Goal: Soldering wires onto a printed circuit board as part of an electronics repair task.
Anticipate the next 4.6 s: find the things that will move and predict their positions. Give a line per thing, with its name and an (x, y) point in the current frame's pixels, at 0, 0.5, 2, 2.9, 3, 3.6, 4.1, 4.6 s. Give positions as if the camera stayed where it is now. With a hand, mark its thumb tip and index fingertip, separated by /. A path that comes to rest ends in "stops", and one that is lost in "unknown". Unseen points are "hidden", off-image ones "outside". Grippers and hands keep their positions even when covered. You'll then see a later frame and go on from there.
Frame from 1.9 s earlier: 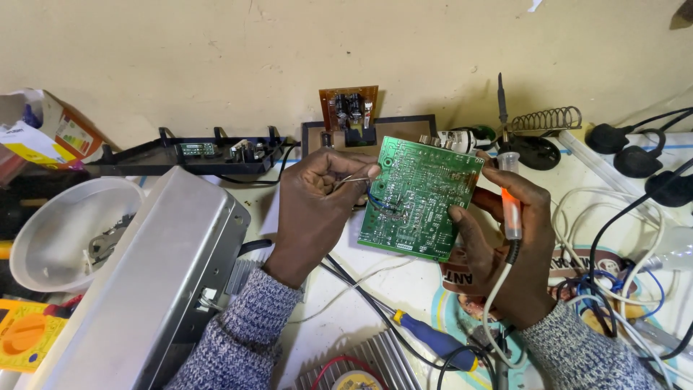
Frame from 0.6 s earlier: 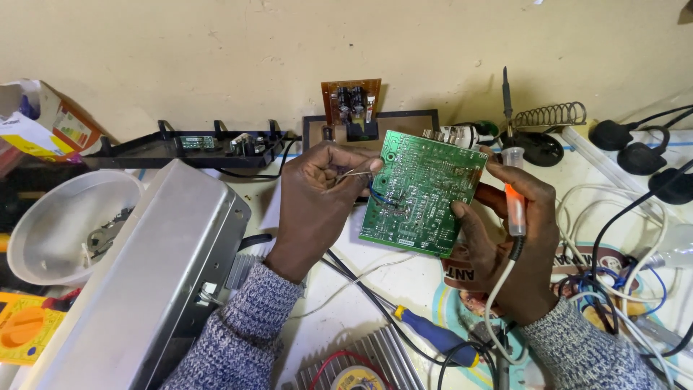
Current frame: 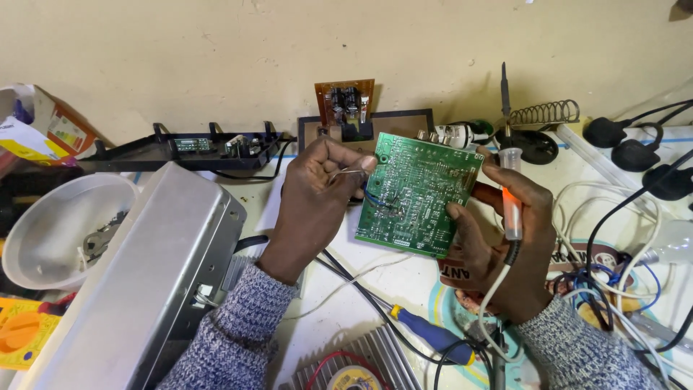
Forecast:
soldering iron with clear glowing handle: (511, 182) (517, 184) (511, 180) (510, 181) (510, 181) (454, 263) (464, 271) (462, 270)
right hand: (459, 207)/(500, 171) (461, 206)/(503, 177) (463, 202)/(496, 169) (463, 201)/(496, 168) (462, 202)/(494, 169) (457, 280)/(442, 249) (454, 287)/(445, 254) (455, 280)/(444, 248)

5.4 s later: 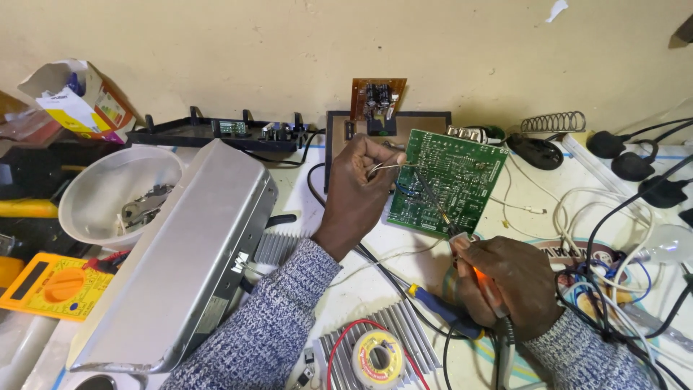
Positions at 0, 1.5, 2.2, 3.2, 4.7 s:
green printed circuit board: (446, 185) (451, 185) (456, 184) (452, 195) (455, 198)
soldering iron with clear glowing handle: (472, 261) (535, 192) (533, 194) (518, 279) (516, 272)
piece of silver solder wire: (384, 166) (388, 164) (405, 157) (439, 161) (446, 164)
left hand: (402, 158)/(392, 162) (402, 165)/(397, 152) (426, 154)/(425, 153) (433, 160)/(421, 164) (438, 163)/(424, 171)
right hand: (462, 260)/(460, 241) (489, 205)/(517, 179) (489, 206)/(512, 182) (518, 295)/(517, 265) (512, 285)/(517, 256)

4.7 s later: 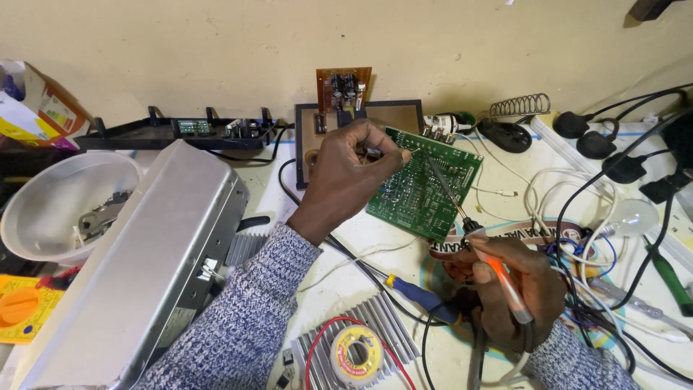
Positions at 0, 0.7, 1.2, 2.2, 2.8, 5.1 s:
soldering iron with clear glowing handle: (487, 255) (488, 252) (486, 251) (486, 251) (487, 250) (616, 115)
piece of silver solder wire: (414, 152) (417, 152) (415, 153) (416, 152) (416, 153) (384, 172)
left hand: (405, 150)/(392, 160) (411, 153)/(397, 162) (409, 154)/(396, 162) (409, 156)/(396, 163) (409, 155)/(396, 163) (373, 142)/(392, 133)

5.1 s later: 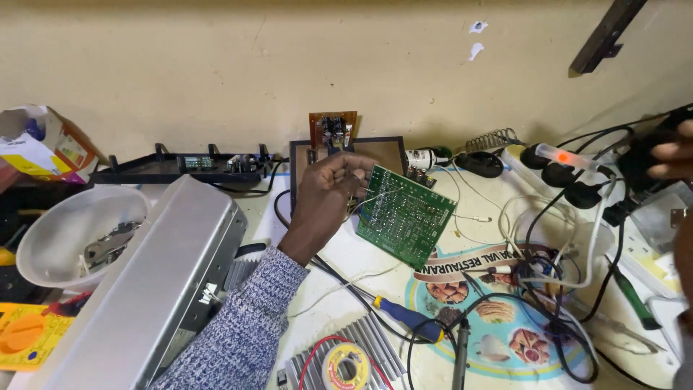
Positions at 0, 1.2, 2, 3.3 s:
green printed circuit board: (405, 218) (401, 210) (403, 217) (419, 222)
brown black-edged panel with small mounted circuit board: (363, 153) (353, 171) (366, 161) (368, 160)
left hand: (358, 174)/(374, 167) (292, 182)/(294, 176) (303, 174)/(292, 167) (305, 173)/(296, 165)

